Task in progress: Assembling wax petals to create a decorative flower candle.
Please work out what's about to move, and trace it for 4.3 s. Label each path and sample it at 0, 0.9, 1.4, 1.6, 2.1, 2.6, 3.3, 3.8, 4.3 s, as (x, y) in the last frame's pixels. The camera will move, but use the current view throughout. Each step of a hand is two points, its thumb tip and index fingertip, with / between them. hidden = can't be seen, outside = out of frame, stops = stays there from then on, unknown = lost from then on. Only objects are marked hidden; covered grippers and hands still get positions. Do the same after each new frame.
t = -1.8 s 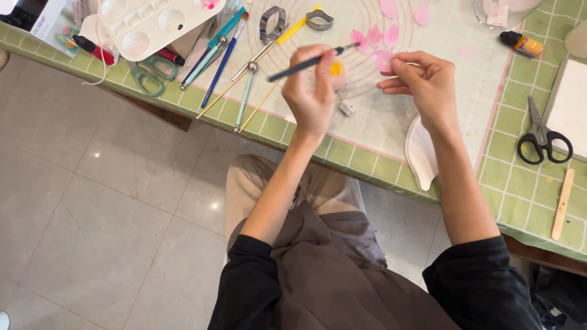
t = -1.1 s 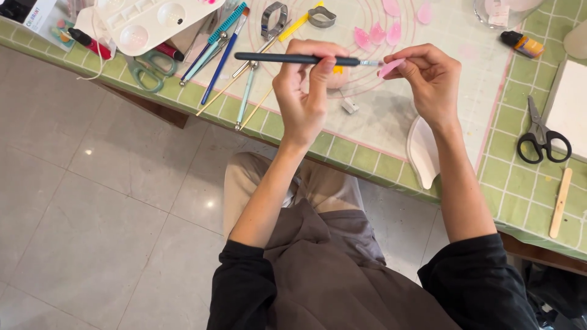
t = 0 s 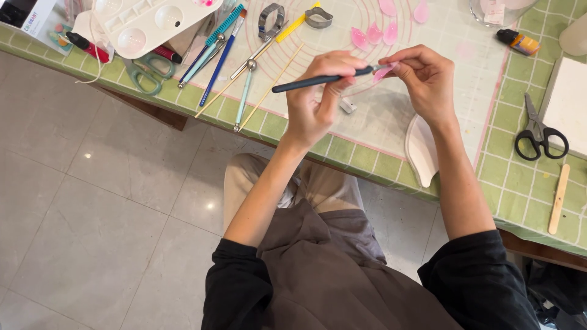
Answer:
black-handled paintbrush: (330, 78) (306, 56) (297, 49) (302, 50) (305, 56) (299, 52) (329, 47) (337, 51) (336, 34)
pink wax petal: (384, 71) (390, 67) (387, 64) (387, 65) (384, 67) (400, 55) (407, 58) (405, 58) (396, 60)
left hand: (350, 75)/(350, 73) (323, 52)/(323, 53) (307, 43)/(307, 45) (311, 43)/(311, 45) (303, 46)/(304, 48) (302, 43)/(304, 46) (357, 43)/(355, 41) (362, 46)/(360, 43) (358, 30)/(356, 30)
right hand: (395, 61)/(392, 58) (397, 61)/(391, 57) (397, 64)/(389, 63) (396, 65)/(388, 64) (393, 67)/(385, 65) (405, 67)/(394, 62) (412, 68)/(399, 64) (411, 69)/(397, 66) (405, 69)/(393, 68)

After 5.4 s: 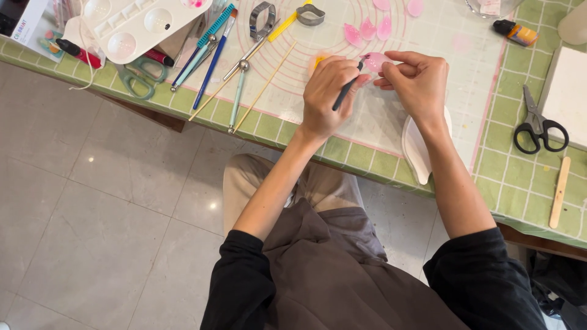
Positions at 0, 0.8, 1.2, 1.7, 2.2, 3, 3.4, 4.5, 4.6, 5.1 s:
black-handled paintbrush: (349, 84) (347, 87) (347, 83) (348, 75) (342, 71) (336, 73) (219, 54) (263, 81) (272, 71) (307, 49)
pink wax petal: (374, 62) (374, 66) (373, 66) (373, 67) (372, 68) (372, 66) (391, 45) (353, 50) stops
left hand: (368, 79)/(355, 74) (363, 81)/(357, 74) (362, 79)/(358, 72) (359, 70)/(357, 67) (357, 66)/(354, 65) (346, 67)/(345, 67) (219, 53)/(219, 50) (255, 79)/(248, 74) (279, 68)/(269, 62) (317, 48)/(318, 48)
right hand: (387, 64)/(386, 56) (386, 66)/(383, 60) (385, 67)/(382, 61) (385, 67)/(382, 61) (385, 67)/(382, 62) (385, 66)/(382, 61) (405, 52)/(397, 49) (358, 63)/(354, 57) stops

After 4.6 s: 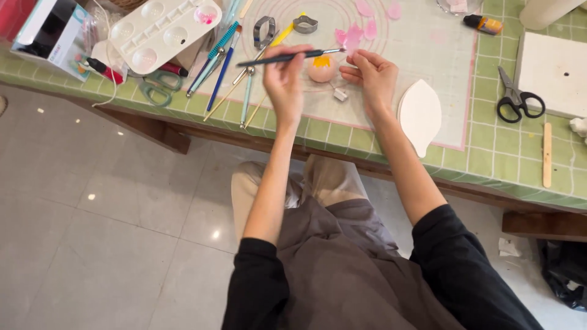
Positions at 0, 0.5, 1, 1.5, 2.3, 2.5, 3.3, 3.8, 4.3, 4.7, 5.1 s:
black-handled paintbrush: (290, 57) (320, 35) (318, 34) (321, 32) (308, 30) (324, 29) (322, 19) (317, 20) (318, 26) (243, 60) (249, 82)
pink wax petal: (352, 43) (350, 45) (350, 45) (350, 45) (350, 44) (350, 44) (347, 49) (347, 48) (344, 48) (344, 46) (338, 45)
left hand: (296, 54)/(288, 50) (328, 35)/(329, 33) (326, 34)/(325, 31) (326, 32)/(327, 30) (318, 30)/(316, 28) (331, 29)/(329, 26) (331, 22)/(329, 19) (327, 18)/(323, 17) (325, 26)/(325, 25) (255, 51)/(249, 52) (247, 79)/(243, 84)
right hand: (358, 55)/(354, 52) (358, 55)/(353, 53) (358, 56)/(352, 54) (358, 56)/(352, 54) (358, 55)/(352, 53) (357, 56)/(352, 54) (356, 58)/(351, 56) (355, 58)/(350, 57) (354, 60)/(348, 58) (352, 57)/(348, 55) (342, 55)/(341, 56)

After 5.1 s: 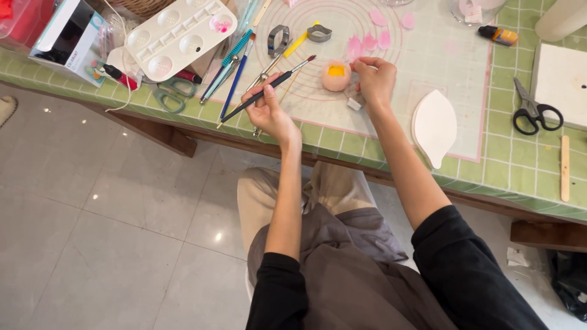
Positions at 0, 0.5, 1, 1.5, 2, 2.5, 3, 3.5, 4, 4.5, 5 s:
black-handled paintbrush: (269, 88) (268, 90) (266, 89) (268, 48) (338, 25) (360, 30) (366, 61) (357, 59) (341, 44) (321, 19) hidden
pink wax petal: (354, 52) (349, 55) (348, 54) (361, 50) (362, 52) (366, 52) stops
left hand: (267, 85)/(262, 89) (267, 87)/(262, 91) (263, 87)/(259, 88) (262, 50)/(259, 43) (340, 15)/(334, 17) (370, 33)/(364, 31) (372, 60)/(373, 48) (367, 55)/(366, 48) (356, 39)/(351, 37) (339, 21)/(336, 21) (351, 33)/(346, 36)
right hand: (358, 63)/(357, 63) (355, 68)/(356, 67) (354, 69)/(355, 67) (371, 58)/(365, 60) (370, 60)/(364, 61) (374, 61)/(366, 62) (379, 60)/(370, 63) (378, 61)/(369, 64) stops

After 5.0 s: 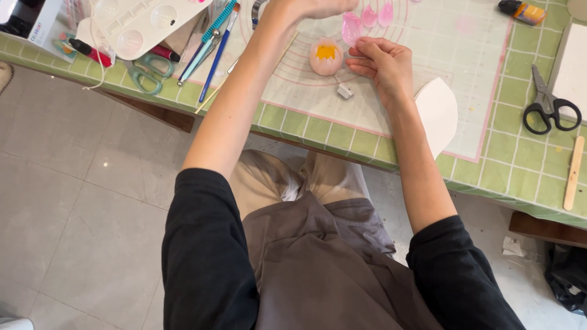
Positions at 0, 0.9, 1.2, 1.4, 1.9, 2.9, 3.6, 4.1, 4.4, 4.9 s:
pink wax petal: (351, 31) (352, 35) (349, 36) (349, 33) outside outside stops
pink wax petal: (352, 19) (352, 19) (352, 19) (352, 19) (352, 19) (352, 19) (328, 28) outside outside outside
left hand: (340, 1)/(334, 4) (359, 27)/(351, 19) (356, 18)/(354, 13) (346, 10)/(341, 5) unknown
right hand: (365, 42)/(357, 43) (365, 43)/(357, 44) (363, 45)/(356, 45) (363, 45)/(355, 45) outside/(366, 2) outside/(350, 2) (332, 46)/(343, 28) outside outside (342, 40)/(366, 20)

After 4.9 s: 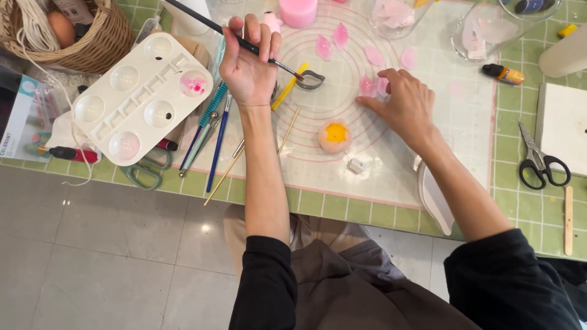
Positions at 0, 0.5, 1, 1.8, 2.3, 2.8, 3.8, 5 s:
black-handled paintbrush: (238, 40) (237, 39) (234, 40) (236, 40) (231, 38) (230, 40) (293, 112) (172, 66)
pink wax petal: (367, 86) (367, 80) (341, 59) stops
pink wax petal: (382, 86) (382, 86) (378, 81) (372, 72) (359, 53) stops
pale pink wax petal: (373, 56) (373, 56) (373, 56) (373, 56) (373, 56) (379, 53) (378, 137) (390, 134)
left hand: (225, 33)/(239, 25) (226, 31)/(242, 25) (225, 33)/(238, 26) (226, 31)/(240, 24) (224, 30)/(237, 25) (218, 30)/(233, 27) (326, 117)/(314, 117) (161, 65)/(159, 63)
right hand: (360, 102)/(381, 80) (363, 86)/(374, 76) (353, 60)/(370, 54) (367, 83)/(381, 74) (368, 52)/(378, 46) (390, 55)/(396, 51) (395, 159)/(391, 141) (403, 157)/(398, 138)

